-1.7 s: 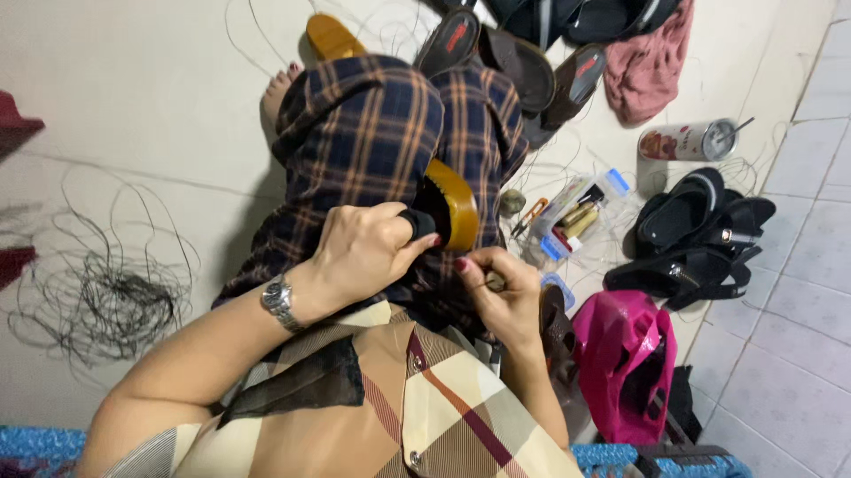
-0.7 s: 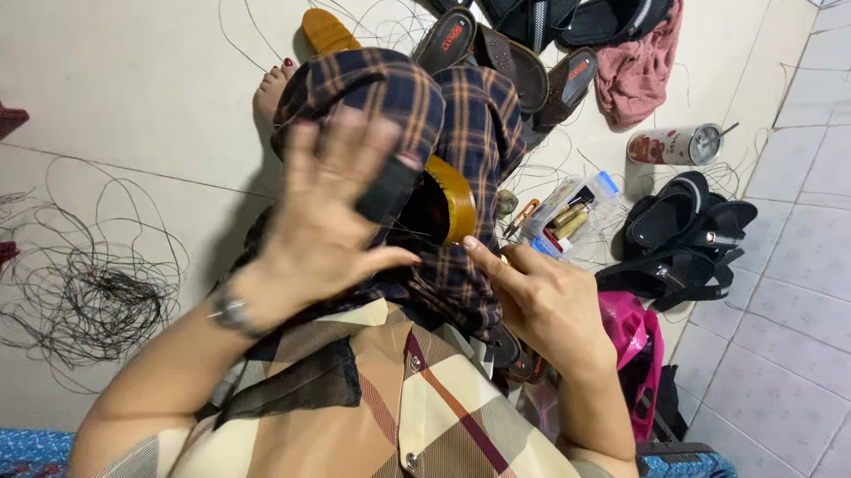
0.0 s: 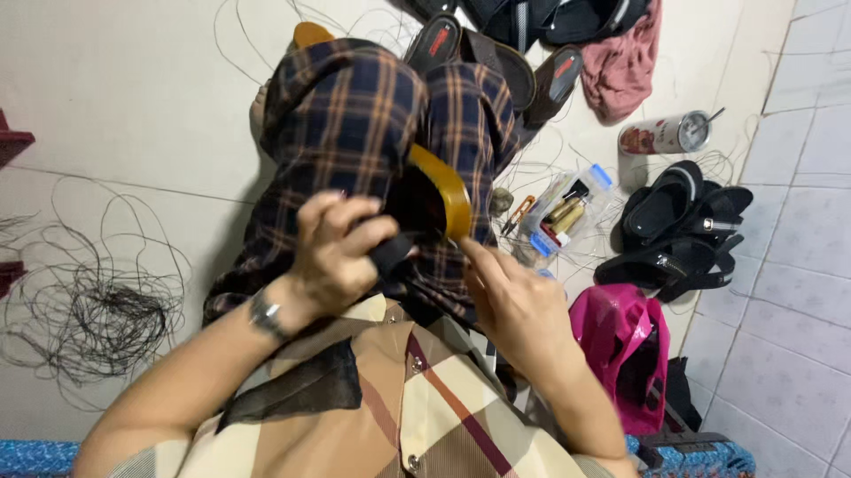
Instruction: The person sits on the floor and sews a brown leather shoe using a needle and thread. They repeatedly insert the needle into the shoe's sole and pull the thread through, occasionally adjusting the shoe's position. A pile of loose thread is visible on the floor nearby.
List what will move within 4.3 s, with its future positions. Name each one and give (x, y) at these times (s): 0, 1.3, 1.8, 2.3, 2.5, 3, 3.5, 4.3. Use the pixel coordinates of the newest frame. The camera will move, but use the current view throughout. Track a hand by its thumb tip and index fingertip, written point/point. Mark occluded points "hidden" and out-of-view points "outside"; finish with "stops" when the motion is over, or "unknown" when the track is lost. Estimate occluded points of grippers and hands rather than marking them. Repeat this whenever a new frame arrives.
wooden-handled sewing awl: hidden (524, 276) (497, 272) (469, 268) (475, 253) (489, 254) (495, 254) (451, 252)
strand of dark sewing thread: hidden (464, 258) (397, 226) (435, 250) (434, 233) (403, 238) (411, 241) (428, 247)
left hand: (417, 250)/(388, 256) (431, 247)/(421, 230) (236, 157)/(215, 143) (423, 240)/(378, 249) (425, 221)/(386, 237) (115, 131)/(86, 154) (434, 251)/(407, 227) (410, 274)/(415, 256)
right hand: (473, 279)/(457, 245) (504, 300)/(504, 294) (696, 295)/(722, 327) (442, 266)/(449, 273) (448, 248)/(452, 262) (491, 276)/(466, 241) (498, 280)/(466, 239) (462, 278)/(462, 261)

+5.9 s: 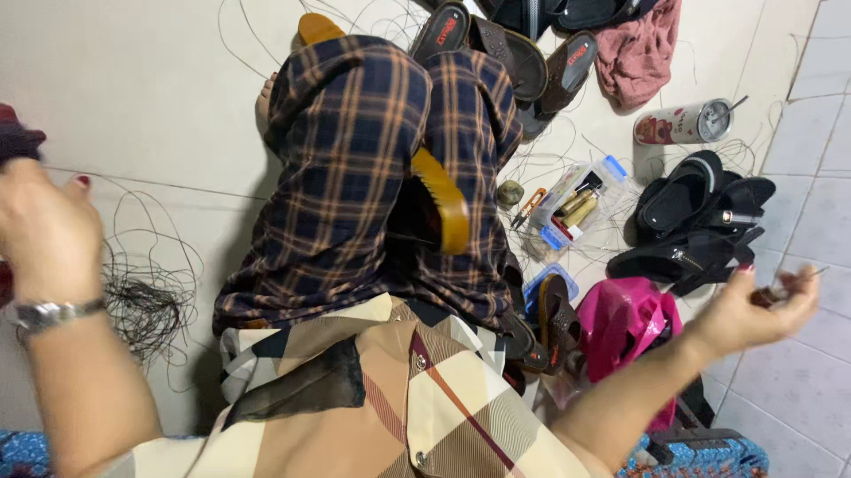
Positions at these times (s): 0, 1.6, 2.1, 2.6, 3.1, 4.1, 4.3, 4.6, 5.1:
wooden-handled sewing awl: (771, 295) hidden (502, 257) (457, 267) hidden hidden (761, 304) (652, 291) (488, 272)
strand of dark sewing thread: (199, 190) (202, 195) (276, 216) (355, 238) (440, 261) (415, 280) (205, 199) (316, 226) (444, 256)
left hand: (96, 169)/(33, 154) (139, 154)/(128, 145) (446, 255)/(411, 238) (420, 308)/(413, 282) (427, 284)/(436, 264) (381, 289)/(377, 285) (130, 152)/(64, 112) (427, 288)/(395, 251) (424, 259)/(405, 256)
right hand: (733, 270)/(808, 271) (510, 284)/(483, 252) (501, 283)/(470, 239) (474, 298)/(462, 271) (515, 319)/(489, 285) (471, 295)/(466, 292) (724, 285)/(765, 293) (540, 216)/(547, 187) (455, 268)/(458, 264)

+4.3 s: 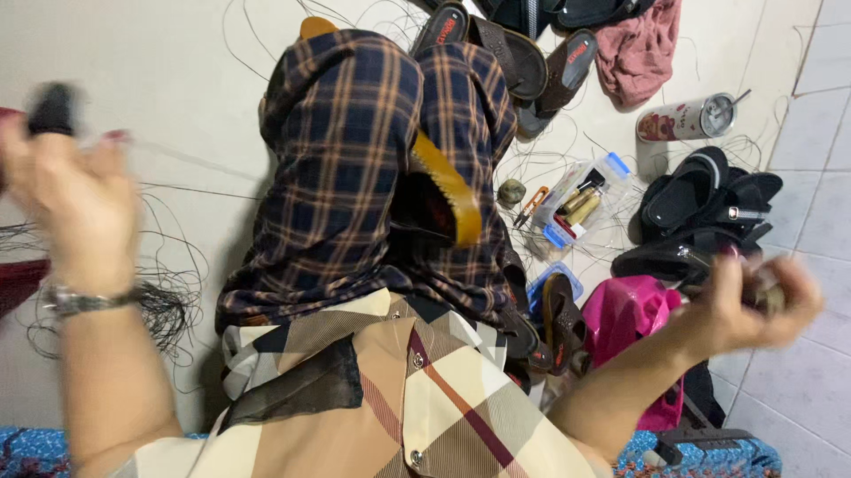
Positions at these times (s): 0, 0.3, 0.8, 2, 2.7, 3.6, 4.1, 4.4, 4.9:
brown leather shoe with tan sole: (439, 193) (439, 193) (432, 189) (434, 186) (428, 192) (434, 201) (432, 204) (423, 204) (423, 204)
wooden-handled sewing awl: (763, 295) (651, 283) (487, 266) (496, 253) hidden (506, 304) (504, 289) (505, 282) (508, 269)
strand of dark sewing thread: (206, 191) (315, 218) (443, 250) (418, 239) hidden (455, 280) (450, 278) (400, 248) (423, 252)
left hand: (136, 150)/(73, 109) (426, 282)/(395, 245) (422, 253)/(404, 251) (421, 269)/(376, 240) (425, 268)/(398, 262) (432, 269)/(437, 243) (418, 276)/(414, 274) (300, 222)/(309, 209) (395, 261)/(387, 238)
right hand: (725, 277)/(766, 283) (539, 210)/(545, 180) (454, 262)/(457, 258) (504, 278)/(466, 241) (469, 289)/(454, 260) (467, 311)/(470, 308) (487, 300)/(471, 295) (537, 279)/(531, 267) (482, 265)/(490, 230)

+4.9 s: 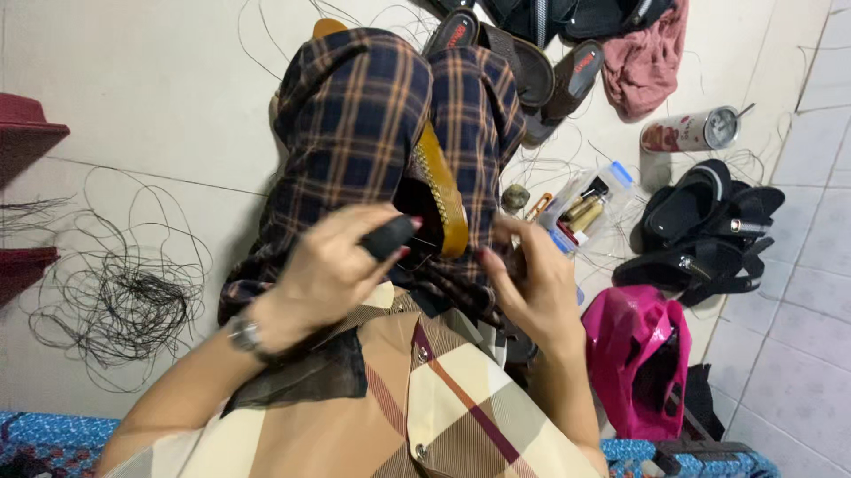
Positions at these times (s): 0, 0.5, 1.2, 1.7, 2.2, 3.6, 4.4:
brown leather shoe with tan sole: (433, 194) (433, 161) (440, 176) (436, 169) (434, 180) stops
wooden-handled sewing awl: (512, 262) (471, 208) (463, 234) (458, 251) (459, 256) (825, 354) (480, 312)
strand of dark sewing thread: (428, 243) hidden hidden hidden (435, 245) (225, 197) (441, 279)
left hand: (401, 250)/(394, 228) (406, 285)/(408, 291) (439, 251)/(440, 220) (428, 255)/(407, 214) (419, 260)/(424, 244) (165, 161)/(138, 126) (436, 269)/(405, 265)
right hand: (486, 258)/(495, 223) (437, 209)/(455, 159) (489, 285)/(462, 262) (468, 276)/(453, 253) (473, 282)/(467, 262) (798, 324)/(827, 331) (447, 312)/(443, 304)

